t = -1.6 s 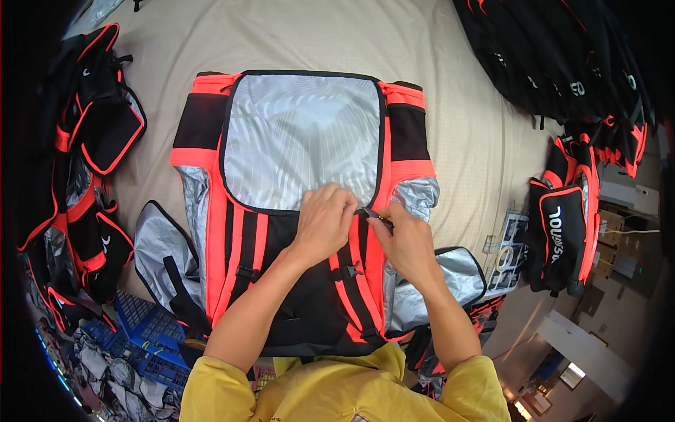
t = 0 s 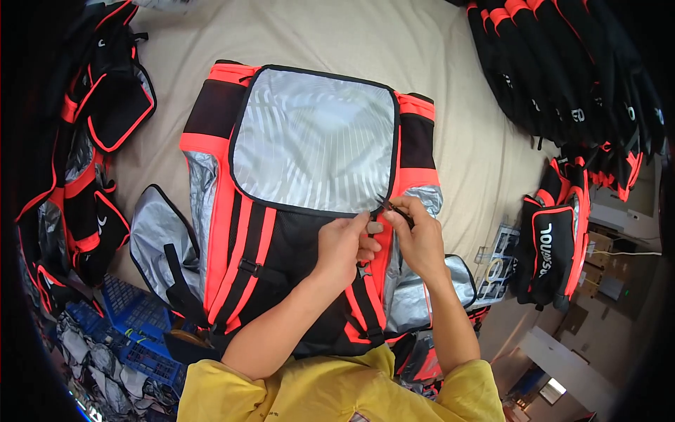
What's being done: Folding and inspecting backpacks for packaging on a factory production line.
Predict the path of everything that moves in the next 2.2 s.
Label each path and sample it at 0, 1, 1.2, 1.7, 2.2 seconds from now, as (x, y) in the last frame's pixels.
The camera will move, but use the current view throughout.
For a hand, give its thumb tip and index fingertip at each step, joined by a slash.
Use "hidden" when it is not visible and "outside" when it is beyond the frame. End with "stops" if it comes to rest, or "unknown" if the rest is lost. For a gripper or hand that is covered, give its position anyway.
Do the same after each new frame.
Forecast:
small black thread snips: (395, 209) (396, 218) (408, 210) (432, 229) (399, 210)
left hand: (365, 211)/(372, 226) (365, 219)/(372, 222) (366, 220)/(372, 222) (369, 219)/(373, 221) (378, 214)/(385, 220)
right hand: (390, 213)/(397, 204) (392, 221)/(399, 214) (394, 215)/(404, 205) (408, 225)/(409, 233) (397, 218)/(406, 203)

